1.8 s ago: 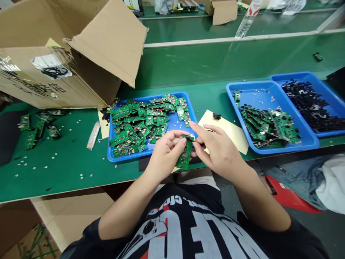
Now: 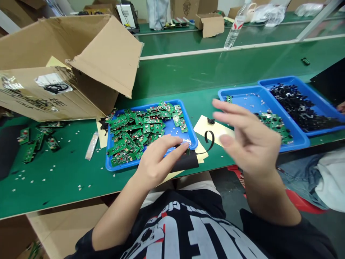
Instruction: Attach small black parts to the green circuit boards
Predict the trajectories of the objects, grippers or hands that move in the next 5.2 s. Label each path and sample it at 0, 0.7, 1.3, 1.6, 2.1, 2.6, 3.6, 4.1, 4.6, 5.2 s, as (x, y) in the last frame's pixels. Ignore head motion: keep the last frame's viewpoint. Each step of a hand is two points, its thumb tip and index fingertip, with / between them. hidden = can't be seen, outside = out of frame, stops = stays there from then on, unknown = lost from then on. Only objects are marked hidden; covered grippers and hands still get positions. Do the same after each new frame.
green circuit board: (184, 150) (175, 149) (176, 150) (176, 150) (176, 149) (180, 144) (181, 154) (181, 151) (176, 149) (170, 148)
thin black tape strip: (209, 141) (180, 149) (182, 151) (181, 151) (180, 151) (185, 153) (185, 152) (185, 152) (182, 150) (178, 149)
left hand: (179, 155)/(190, 147) (170, 150)/(177, 150) (172, 152)/(176, 151) (173, 152)/(175, 151) (182, 158)/(178, 146) (178, 153)/(181, 139) (178, 155)/(185, 154) (174, 154)/(182, 147) (170, 150)/(175, 151) (169, 153)/(171, 158)
right hand: (230, 135)/(216, 117) (184, 155)/(179, 150) (185, 152)/(184, 157) (185, 155)/(182, 153) (182, 154)/(185, 157) (188, 143)/(186, 148) (222, 126)/(232, 98) (187, 155)/(183, 156) (188, 155)/(189, 162) (179, 151)/(177, 147)

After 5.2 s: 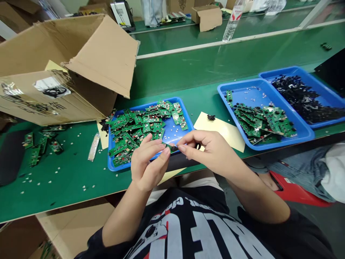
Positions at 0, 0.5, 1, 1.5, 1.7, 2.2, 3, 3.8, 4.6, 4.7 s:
green circuit board: (169, 146) (167, 148) (171, 141) (169, 140) (169, 140) (170, 141) (176, 145) (181, 148) (266, 113) (266, 112)
thin black tape strip: (177, 147) (175, 153) (175, 152) (175, 147) (176, 147) (176, 149) (176, 142) (193, 139) (272, 116) (271, 111)
left hand: (168, 151)/(170, 156) (168, 153)/(168, 158) (172, 150)/(170, 145) (168, 144)/(169, 144) (171, 145)/(168, 147) (173, 150)/(170, 148) (174, 147)/(180, 132) (175, 140)/(175, 132) (154, 127)/(154, 122) (150, 125)/(149, 121)
right hand: (178, 149)/(176, 145) (179, 153)/(176, 145) (176, 154)/(178, 150) (179, 153)/(182, 157) (179, 150)/(183, 154) (179, 150)/(181, 152) (181, 142)/(177, 150) (186, 152)/(190, 139) (257, 117)/(268, 110) (262, 114)/(270, 108)

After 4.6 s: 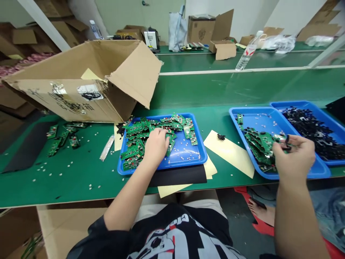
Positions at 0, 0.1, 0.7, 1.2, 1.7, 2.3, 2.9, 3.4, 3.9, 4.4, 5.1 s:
green circuit board: hidden hidden (164, 127) (173, 131) (179, 139) (176, 144) (178, 146) (178, 147) (178, 145) (174, 143) (178, 147)
thin black tape strip: (287, 145) (286, 139) hidden hidden (188, 132) (183, 133) (182, 137) (182, 137) (183, 136) (186, 141) (184, 138)
left hand: (168, 137)/(168, 132) (164, 134)/(163, 130) (163, 129)/(163, 132) (173, 137)/(170, 137) (174, 140)/(175, 141) (178, 136)/(177, 133) (180, 141)/(182, 136) (181, 140)/(182, 138) (179, 137)/(181, 137) (175, 135)/(177, 135) (184, 140)/(180, 145)
right hand: (271, 143)/(282, 138) (276, 141)/(284, 137) (216, 129)/(214, 129) (192, 126)/(190, 125) (189, 131)/(187, 128) (186, 135)/(182, 131) (184, 139)/(177, 125) (183, 138)/(177, 127) (184, 136)/(181, 127) (192, 133)/(187, 124) (186, 136)/(182, 139)

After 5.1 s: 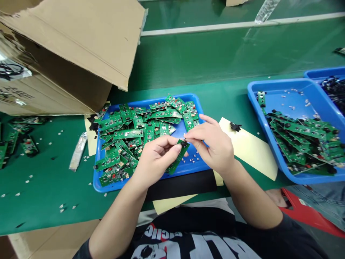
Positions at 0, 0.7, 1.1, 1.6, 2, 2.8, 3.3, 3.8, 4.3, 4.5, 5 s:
green circuit board: (177, 156) (179, 144) (178, 141) (171, 141) (172, 142) (176, 144) (177, 146) (171, 145) (177, 146) (175, 144) (179, 143)
thin black tape strip: (186, 141) (195, 136) (193, 150) (180, 143) (180, 143) (190, 145) (185, 138) (188, 143) stops
left hand: (186, 146)/(180, 152) (187, 151)/(187, 139) (175, 143)/(184, 140) (174, 143)/(175, 140) (176, 144)/(176, 139) (186, 156)/(178, 140) (177, 142)/(187, 138) (170, 137)/(177, 130) (177, 144)/(187, 142) (176, 144)/(184, 141) (179, 148)/(185, 145)
right hand: (190, 137)/(183, 143) (232, 111)/(195, 109) (195, 133)/(180, 135) (182, 146)/(179, 136) (183, 146)/(181, 140) (184, 147)/(182, 149) (184, 142)/(181, 143) (194, 130)/(180, 129) (190, 142)/(187, 130) (191, 142)/(188, 131) (189, 144)/(178, 135)

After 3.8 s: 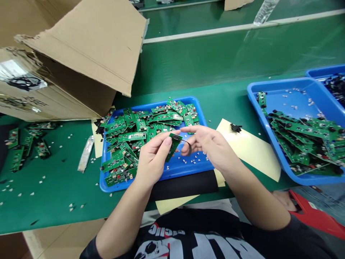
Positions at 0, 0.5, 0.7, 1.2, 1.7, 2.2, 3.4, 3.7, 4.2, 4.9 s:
green circuit board: (172, 147) (177, 147) (176, 145) (179, 145) (176, 142) (175, 144) (183, 149) stops
thin black tape strip: (188, 145) (186, 145) (185, 143) (187, 143) (190, 149) (180, 143) (183, 139) hidden hidden hidden
left hand: (171, 139)/(177, 132) (178, 146)/(187, 144) (177, 145)/(184, 142) (180, 149)/(186, 146) (180, 147)/(181, 131) (179, 146)/(176, 139) (180, 149)/(182, 132) (178, 146)/(180, 129) (179, 146)/(183, 132) (178, 147)/(184, 139)
right hand: (192, 132)/(180, 131) (189, 144)/(186, 132) (191, 144)/(188, 133) (189, 145)/(178, 137) (208, 127)/(198, 122) (183, 148)/(184, 146) (187, 145)/(183, 135) (184, 145)/(181, 139) (187, 142)/(183, 147) (185, 143)/(182, 147)

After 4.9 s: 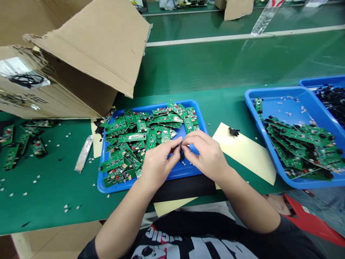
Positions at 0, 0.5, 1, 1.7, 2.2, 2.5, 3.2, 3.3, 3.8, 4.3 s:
green circuit board: (182, 152) (177, 155) (210, 146) hidden hidden hidden hidden hidden hidden hidden
clump of small black parts: (234, 132) (234, 132) (234, 132) (234, 132) (230, 130) (232, 132) (190, 180) (191, 179) (196, 163) (239, 161)
black tape sheet: (182, 189) (182, 189) (182, 189) (182, 189) (182, 189) (182, 189) (176, 186) (178, 186) (185, 191) (188, 193)
left hand: (178, 149)/(184, 141) (172, 145)/(175, 138) (185, 148)/(183, 137) (184, 147)/(187, 145) (182, 149)/(187, 149) (172, 156)/(175, 155) (147, 199)/(138, 194) (148, 200)/(139, 193) (153, 214)/(147, 195) (157, 212)/(152, 210)
right hand: (186, 145)/(182, 149) (216, 120)/(216, 119) (223, 148)/(232, 132) (245, 133)/(241, 127) (231, 127)/(232, 126) (229, 131)/(237, 132) (199, 175)/(193, 172) (202, 170)/(196, 166) (198, 155)/(195, 156) (209, 169)/(203, 163)

